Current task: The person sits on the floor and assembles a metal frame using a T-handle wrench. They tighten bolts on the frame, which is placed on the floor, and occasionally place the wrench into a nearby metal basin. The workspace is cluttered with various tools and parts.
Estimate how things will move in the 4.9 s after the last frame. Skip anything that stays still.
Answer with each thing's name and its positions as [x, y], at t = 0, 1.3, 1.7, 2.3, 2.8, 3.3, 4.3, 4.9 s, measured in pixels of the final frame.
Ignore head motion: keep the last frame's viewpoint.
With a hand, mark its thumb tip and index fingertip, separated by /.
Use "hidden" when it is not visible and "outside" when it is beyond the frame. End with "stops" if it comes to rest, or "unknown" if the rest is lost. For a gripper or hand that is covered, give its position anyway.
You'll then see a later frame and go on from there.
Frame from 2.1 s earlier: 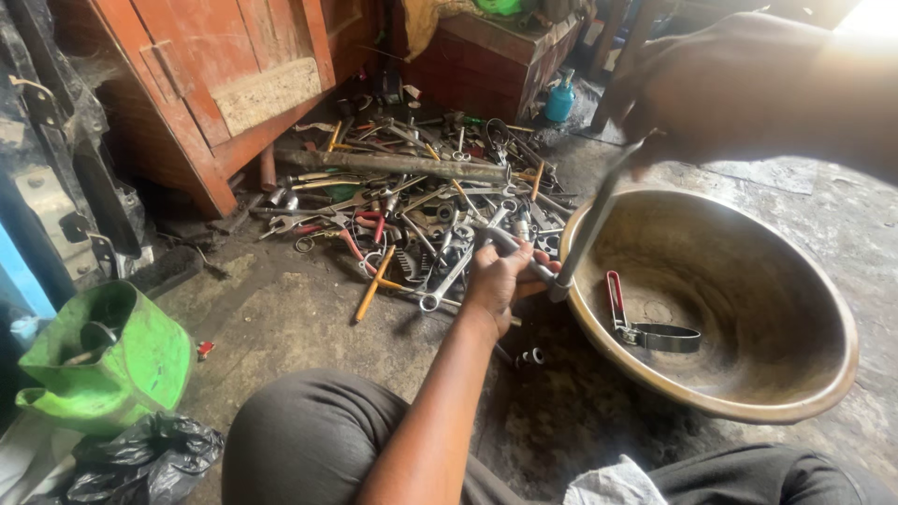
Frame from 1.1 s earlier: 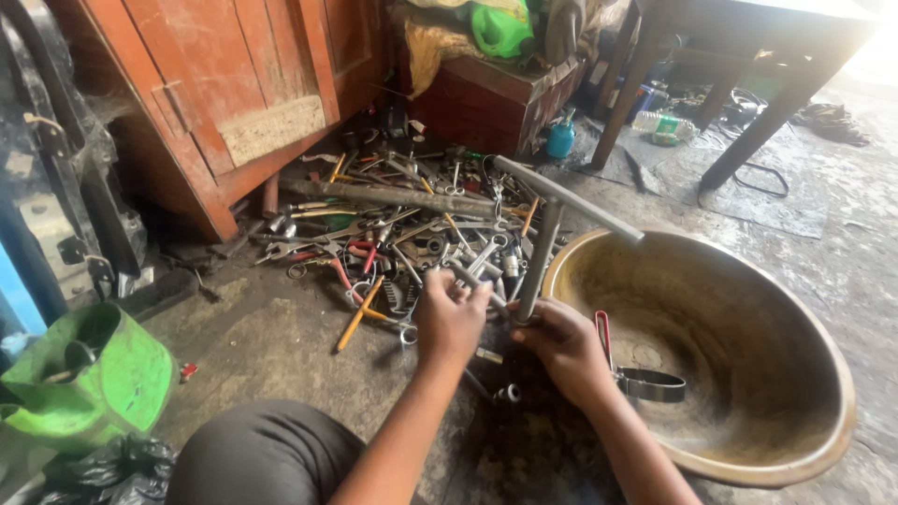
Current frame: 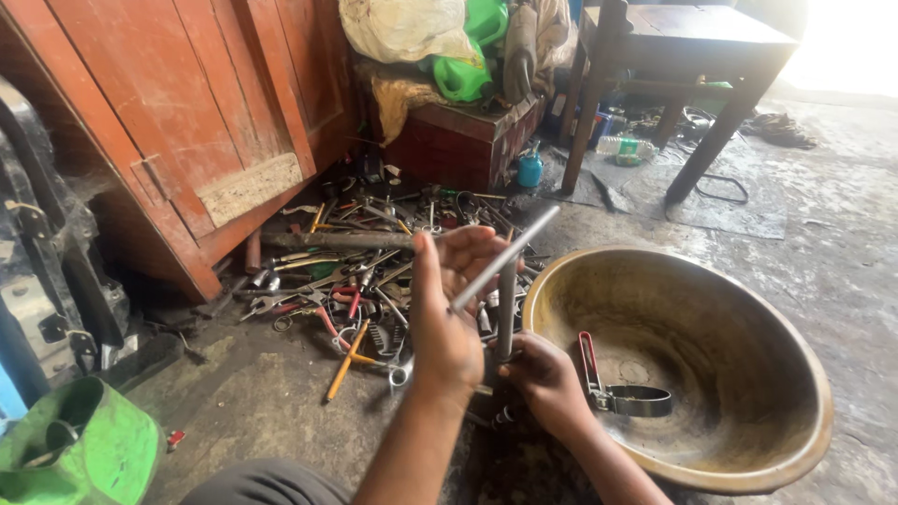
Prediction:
metal T-handle wrench: [507, 288] [518, 289] [505, 304] [500, 321] [521, 305] [531, 281] [518, 278] [536, 239]
bent metal tube frame: [470, 353] [440, 345] [478, 383] [464, 375] [473, 379] [445, 351] [482, 367] [448, 338]
left hand: [422, 243]/[484, 244] [450, 256]/[537, 234] [463, 218]/[458, 221] [507, 288]/[531, 239] [507, 276]/[543, 261] [532, 260]/[499, 212] [449, 214]/[493, 213] [530, 257]/[526, 218]
right hand: [498, 374]/[494, 352] [506, 370]/[503, 353] [497, 389]/[495, 370] [495, 389]/[495, 370] [504, 382]/[504, 363] [509, 380]/[505, 366] [506, 372]/[502, 350] [511, 362]/[514, 342]

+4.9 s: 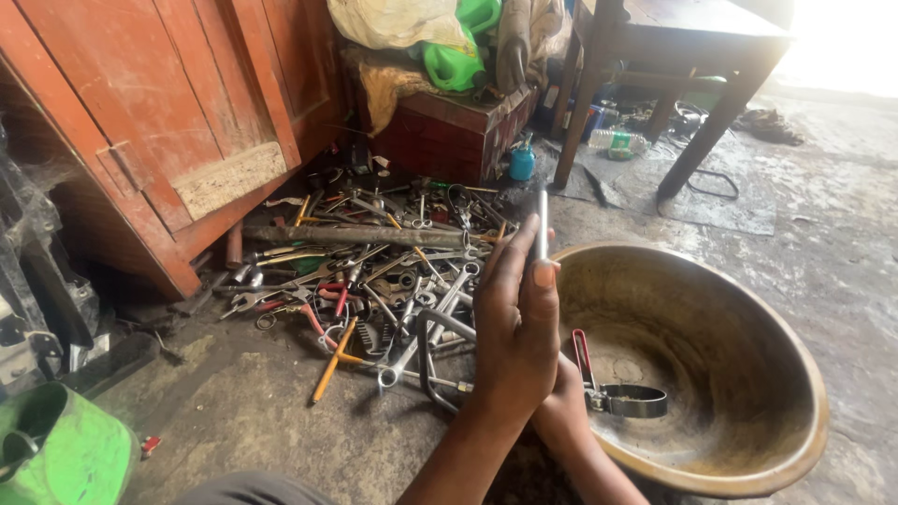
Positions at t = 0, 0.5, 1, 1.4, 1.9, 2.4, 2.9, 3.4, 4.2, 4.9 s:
metal T-handle wrench: [542, 245] [508, 306] [532, 278] [525, 288] [563, 262] [514, 319] [554, 280] [556, 282] [549, 277] [564, 275]
bent metal tube frame: [446, 348] [479, 390] [451, 347] [475, 376] [455, 356] [488, 405] [461, 358] [448, 356] [445, 373] [455, 361]
left hand: [544, 272]/[536, 225] [448, 229]/[486, 221] [557, 287]/[524, 218] [465, 224]/[517, 238] [580, 289]/[560, 242] [501, 232]/[536, 263] [528, 277]/[555, 275] [568, 306]/[569, 307] [554, 295]/[539, 292] [573, 293]/[565, 295]
right hand: [512, 372]/[515, 351] [506, 378]/[507, 353] [512, 393]/[511, 370] [509, 386]/[511, 370] [523, 378]/[524, 357] [509, 405]/[507, 381] [524, 384]/[527, 369] [525, 385]/[520, 362] [531, 385]/[519, 353] [524, 390]/[523, 360]

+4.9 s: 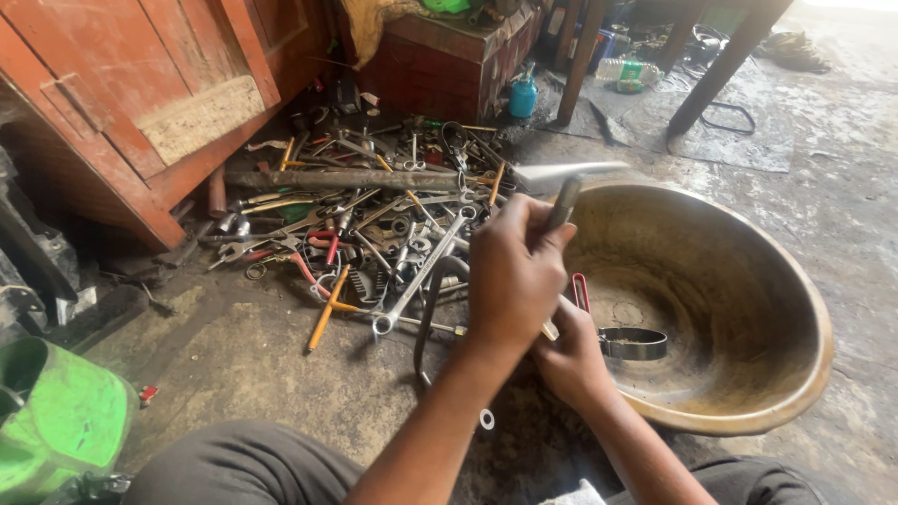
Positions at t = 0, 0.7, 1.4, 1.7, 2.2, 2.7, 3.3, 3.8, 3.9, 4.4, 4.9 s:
metal T-handle wrench: [563, 206] [531, 204] [528, 212] [530, 234] [520, 268] [536, 272] [550, 258] [554, 260] [549, 264] [538, 246] [559, 271]
bent metal tube frame: [443, 302] [415, 321] [430, 306] [459, 318] [467, 346] [462, 349] [463, 344] [464, 340] [462, 341] [459, 337] [464, 344]
left hand: [571, 225]/[563, 227] [529, 218]/[528, 212] [555, 220]/[550, 231] [505, 322]/[494, 301] [490, 347]/[482, 340] [496, 350]/[486, 342] [505, 342]/[499, 330] [509, 340]/[500, 327] [508, 337]/[497, 327] [498, 333]/[488, 319] [507, 344]/[501, 329]
right hand: [516, 330]/[516, 299] [510, 327]/[504, 301] [515, 327]/[508, 296] [509, 323]/[504, 296] [511, 326]/[512, 298] [528, 319]/[504, 293] [512, 318]/[523, 263] [519, 313]/[528, 252] [537, 319]/[520, 262] [534, 308]/[518, 269] [543, 327]/[516, 282]

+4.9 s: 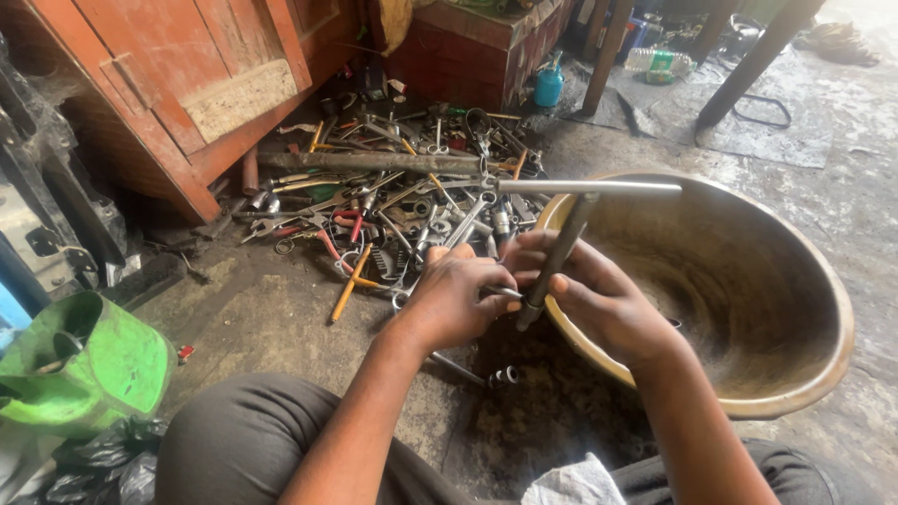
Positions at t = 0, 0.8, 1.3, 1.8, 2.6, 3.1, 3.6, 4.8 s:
right hand: [550, 285]/[528, 246] [541, 273]/[568, 228] [547, 278]/[538, 251] [544, 265]/[539, 238] [516, 273]/[537, 207] [526, 272]/[554, 221] [543, 267]/[568, 221] [531, 264]/[547, 241]

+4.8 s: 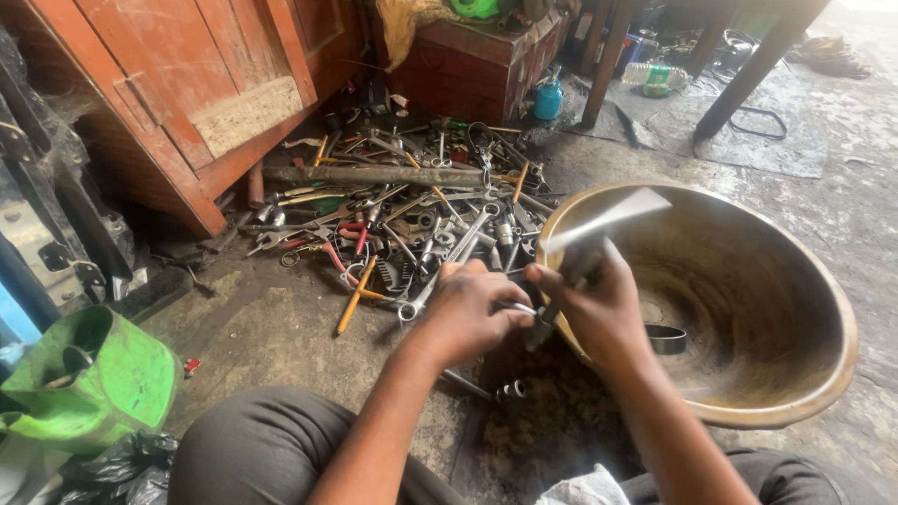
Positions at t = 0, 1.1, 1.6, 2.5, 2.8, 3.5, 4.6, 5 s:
metal T-handle wrench: [579, 260] [589, 260] [582, 256] [574, 250] [568, 266] [558, 262] [575, 268] [567, 266]
right hand: [539, 278]/[555, 255] [567, 281]/[583, 259] [572, 260]/[579, 240] [563, 272]/[573, 231] [574, 278]/[560, 258] [552, 280]/[536, 253] [550, 279]/[569, 252] [548, 270]/[553, 251]

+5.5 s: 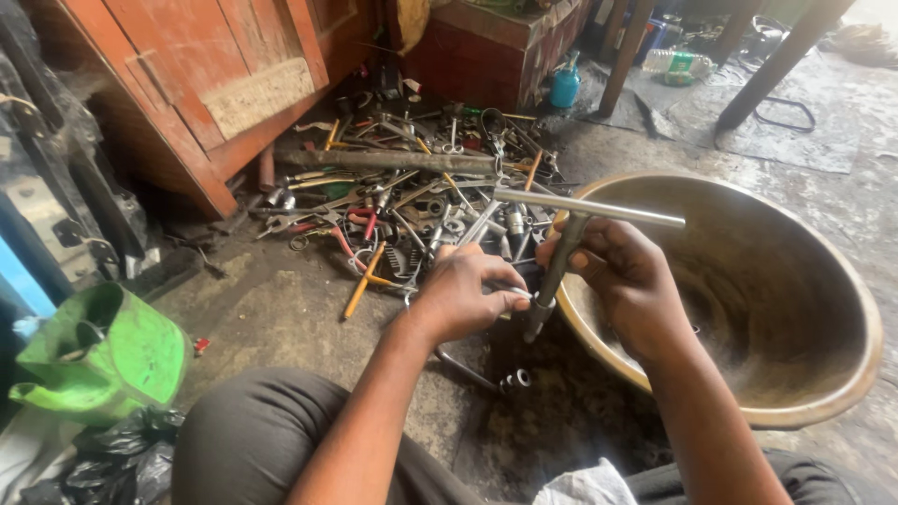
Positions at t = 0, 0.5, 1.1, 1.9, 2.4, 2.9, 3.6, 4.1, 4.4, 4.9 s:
metal T-handle wrench: [565, 247] [564, 240] [590, 264] [566, 251] [569, 258] [577, 263] [589, 270] [594, 272] [562, 263] [565, 268]
left hand: [525, 306]/[521, 289] [527, 301]/[523, 282] [541, 313]/[535, 295] [530, 309]/[526, 292] [527, 311]/[527, 293] [536, 312]/[536, 296] [538, 313]/[538, 295] [542, 322]/[540, 298] [522, 312]/[522, 295] [529, 317]/[525, 296]
right hand: [570, 258]/[561, 221] [574, 265]/[562, 215] [534, 270]/[561, 244] [560, 270]/[552, 240] [566, 273]/[558, 240] [577, 258]/[567, 236] [580, 266]/[608, 255] [561, 277]/[585, 253] [584, 281]/[558, 242] [590, 291]/[565, 248]

